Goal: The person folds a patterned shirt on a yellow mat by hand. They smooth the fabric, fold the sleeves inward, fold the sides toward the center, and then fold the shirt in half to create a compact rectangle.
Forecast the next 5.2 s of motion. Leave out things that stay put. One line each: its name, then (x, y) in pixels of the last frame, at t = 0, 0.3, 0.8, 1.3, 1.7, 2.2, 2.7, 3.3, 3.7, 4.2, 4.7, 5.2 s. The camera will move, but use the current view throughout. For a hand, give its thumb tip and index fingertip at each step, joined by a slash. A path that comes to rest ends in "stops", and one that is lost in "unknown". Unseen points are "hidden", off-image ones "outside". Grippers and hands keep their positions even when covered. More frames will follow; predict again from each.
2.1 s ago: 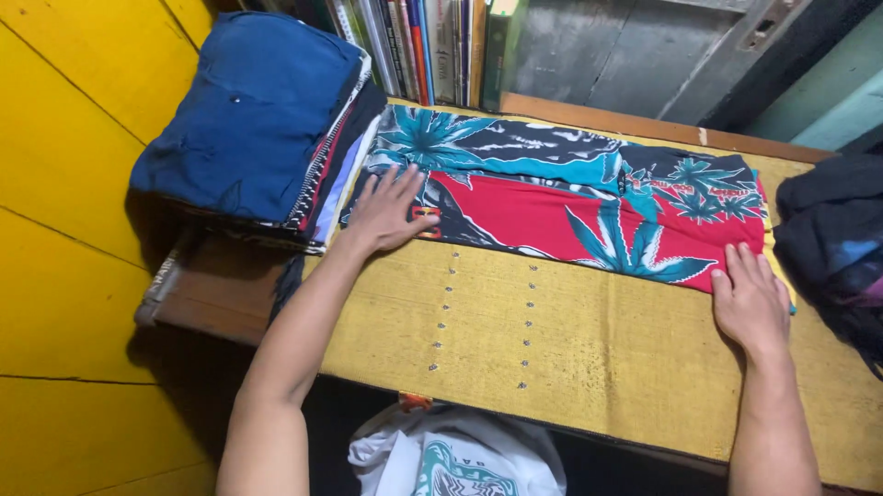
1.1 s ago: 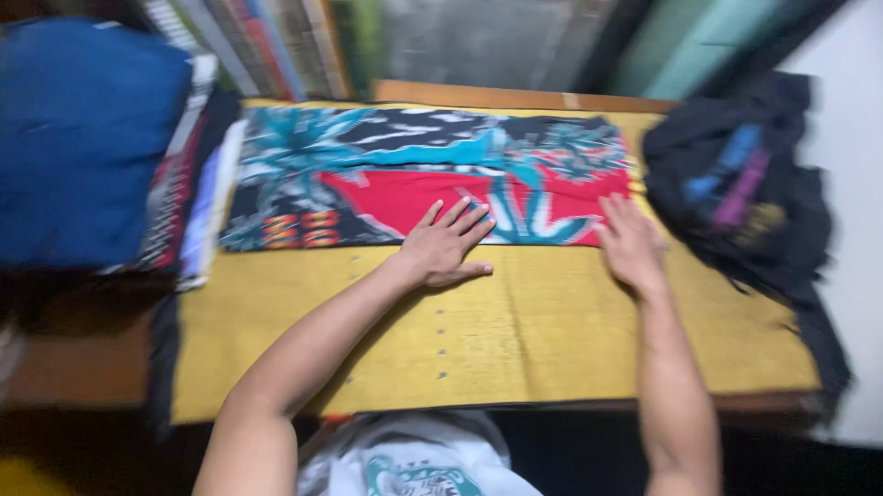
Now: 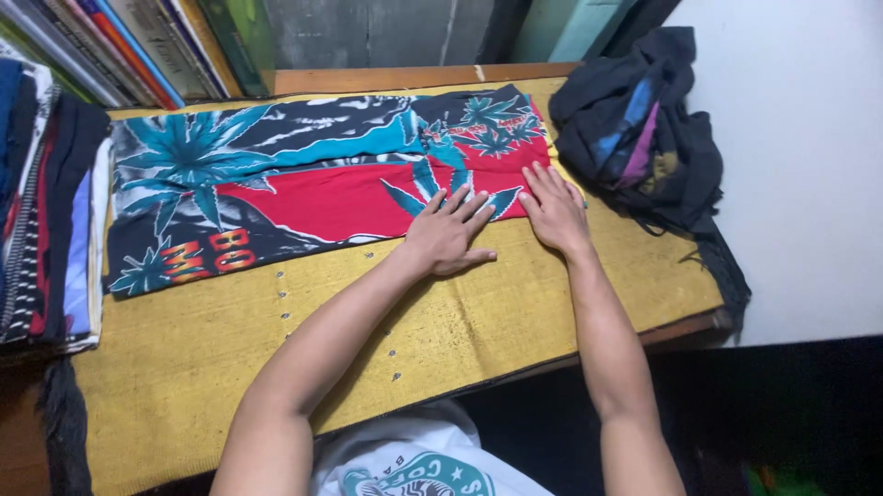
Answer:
left hand: (494, 255)/(489, 209) (388, 248)/(379, 204) (283, 232)/(250, 189) (518, 257)/(512, 209) (353, 247)/(333, 198) (359, 227)/(336, 180) (495, 253)/(492, 206) (246, 256)/(218, 212) (406, 246)/(401, 204) (467, 251)/(465, 207) (236, 252)/(208, 213) (479, 250)/(472, 201)
right hand: (522, 197)/(524, 171) (525, 196)/(528, 170) (527, 193)/(531, 166) (534, 194)/(532, 170) (540, 200)/(541, 172) (539, 192)/(542, 166) (536, 198)/(537, 173) (534, 191)/(536, 168) (547, 194)/(540, 171) (547, 196)/(536, 172) (537, 189)/(536, 168) (549, 197)/(546, 175)

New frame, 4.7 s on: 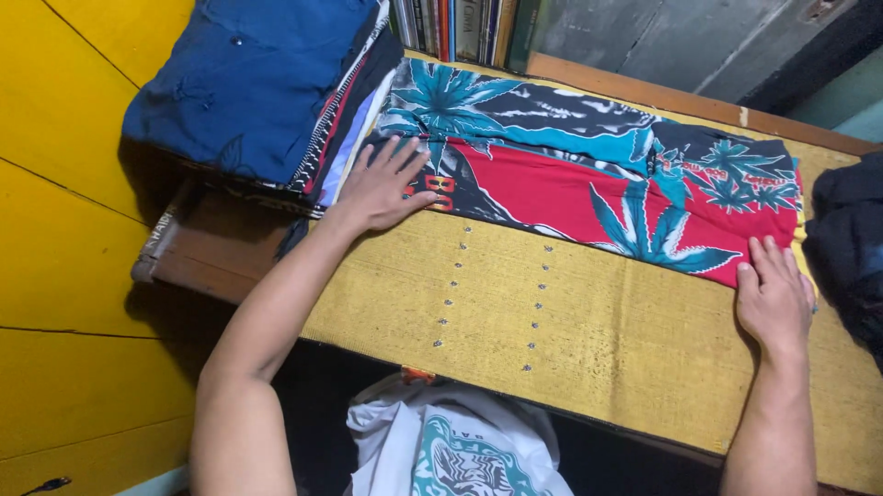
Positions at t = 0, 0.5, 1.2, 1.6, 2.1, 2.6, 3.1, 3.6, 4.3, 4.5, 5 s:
left hand: (438, 194)/(429, 153) (649, 296)/(665, 245) (507, 232)/(509, 188) (428, 170)/(426, 145) (408, 159)/(416, 136) (423, 166)/(413, 134) (425, 173)/(416, 137) (415, 163)/(411, 134) (414, 161)/(413, 134) (420, 158)/(417, 134) (419, 161)/(422, 141)
right hand: (744, 265)/(754, 242) (756, 280)/(764, 255) (741, 270)/(752, 246) (648, 239)/(666, 204) (436, 183)/(443, 149) (534, 226)/(554, 189) (723, 265)/(760, 245) (458, 193)/(473, 153) (608, 234)/(634, 201) (695, 254)/(728, 231) (523, 177)/(527, 149)

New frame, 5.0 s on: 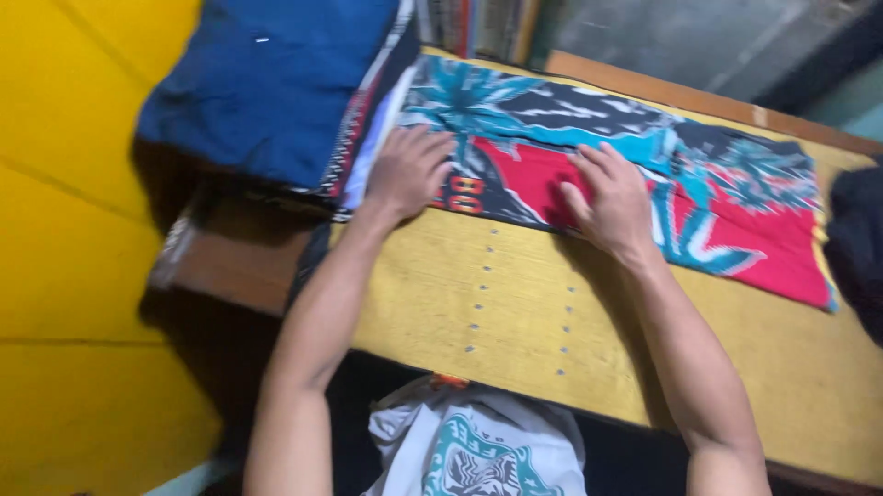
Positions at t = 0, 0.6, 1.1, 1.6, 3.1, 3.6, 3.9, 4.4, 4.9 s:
red, teal and black leaf-patterned shirt: (607, 168) (599, 161) (610, 150) (610, 148) (611, 157) stops
left hand: (452, 166)/(454, 144) (443, 149)/(445, 127) (456, 131)/(458, 108) (452, 118)/(440, 112) (489, 156)/(491, 129) (461, 161)/(441, 121) (441, 155)/(438, 122) (417, 110)/(422, 101) (427, 117)/(426, 103)
right hand: (564, 185)/(569, 156) (485, 154)/(485, 129) (515, 135)/(519, 126) (521, 129)/(524, 124) (523, 131)/(531, 125) (525, 131)/(530, 121) (485, 152)/(483, 130) (451, 178)/(454, 144) (452, 177)/(455, 144)

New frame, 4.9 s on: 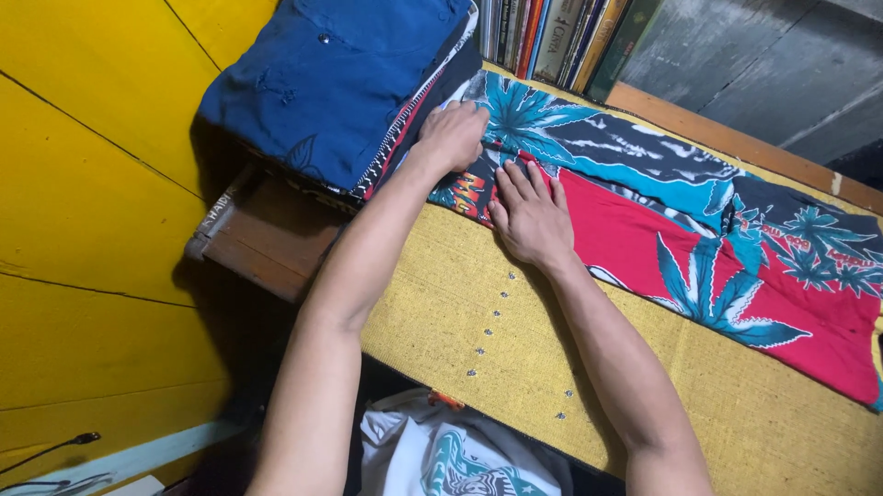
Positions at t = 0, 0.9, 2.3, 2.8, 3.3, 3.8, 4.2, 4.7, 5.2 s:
left hand: (477, 140)/(478, 126) (482, 171)/(491, 152) (497, 181)/(484, 141) (631, 254)/(653, 238) (536, 219)/(538, 177) (500, 187)/(497, 150) (496, 189)/(493, 151) (492, 185)/(494, 151) (503, 194)/(494, 149)
right hand: (491, 204)/(501, 172) (494, 204)/(502, 171) (641, 277)/(672, 245) (655, 286)/(678, 254) (651, 281)/(677, 248) (503, 225)/(521, 190) (625, 255)/(657, 225) (536, 218)/(561, 185) (612, 284)/(638, 244)

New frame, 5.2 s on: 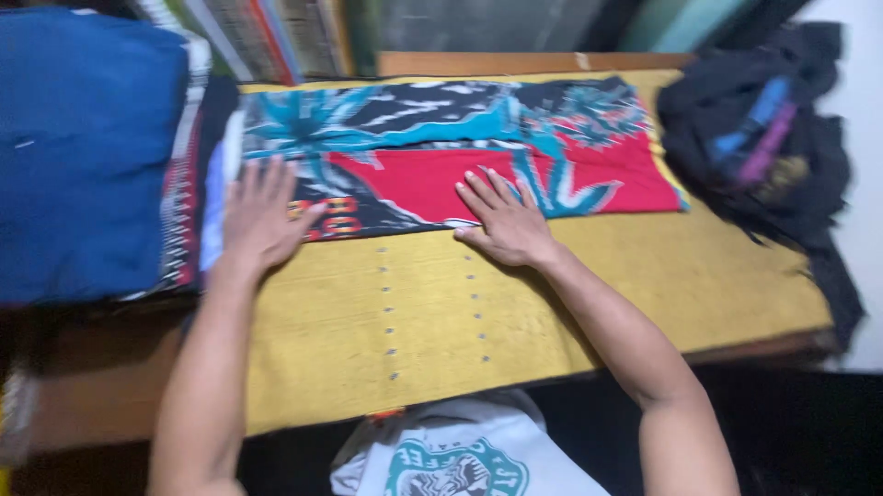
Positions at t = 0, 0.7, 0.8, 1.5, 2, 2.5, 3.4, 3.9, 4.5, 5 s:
left hand: (322, 207)/(290, 169) (523, 219)/(537, 195) (545, 228)/(551, 199) (645, 232)/(653, 200) (652, 247)/(655, 199) (501, 243)/(484, 194) (470, 208)/(457, 168) (347, 181)/(317, 151) (532, 214)/(523, 177) (340, 197)/(306, 168)
right hand: (456, 234)/(460, 187) (555, 241)/(561, 196) (569, 242)/(581, 200) (713, 215)/(710, 202) (669, 216)/(673, 193) (653, 216)/(667, 193) (549, 178)/(545, 157) (548, 178)/(544, 155) (561, 181)/(554, 159) (548, 177)/(545, 155)

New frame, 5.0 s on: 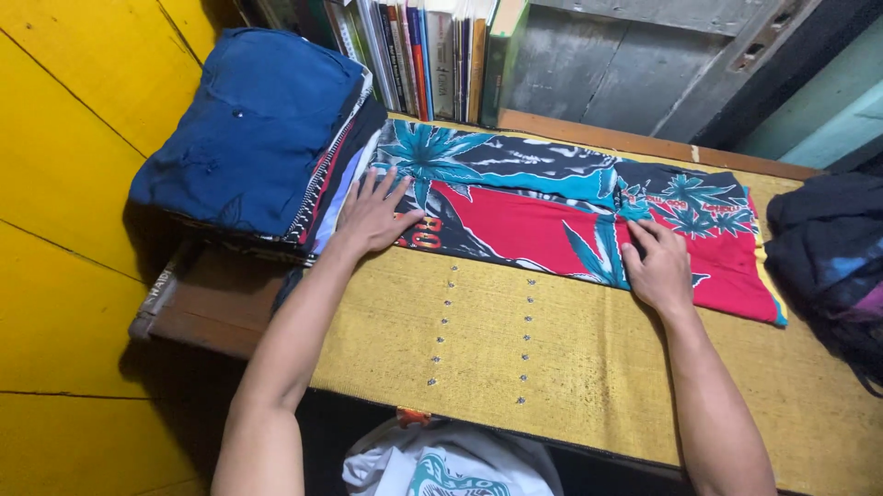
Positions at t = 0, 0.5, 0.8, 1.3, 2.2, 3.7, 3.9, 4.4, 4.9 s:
left hand: (424, 211)/(406, 182) (602, 270)/(604, 237) (594, 284)/(597, 246) (415, 232)/(405, 195) (548, 280)/(550, 239) (488, 243)/(482, 208) (427, 215)/(418, 184) (554, 246)/(563, 214) (537, 269)/(539, 233)
right hand: (624, 246)/(627, 224) (641, 250)/(645, 224) stops

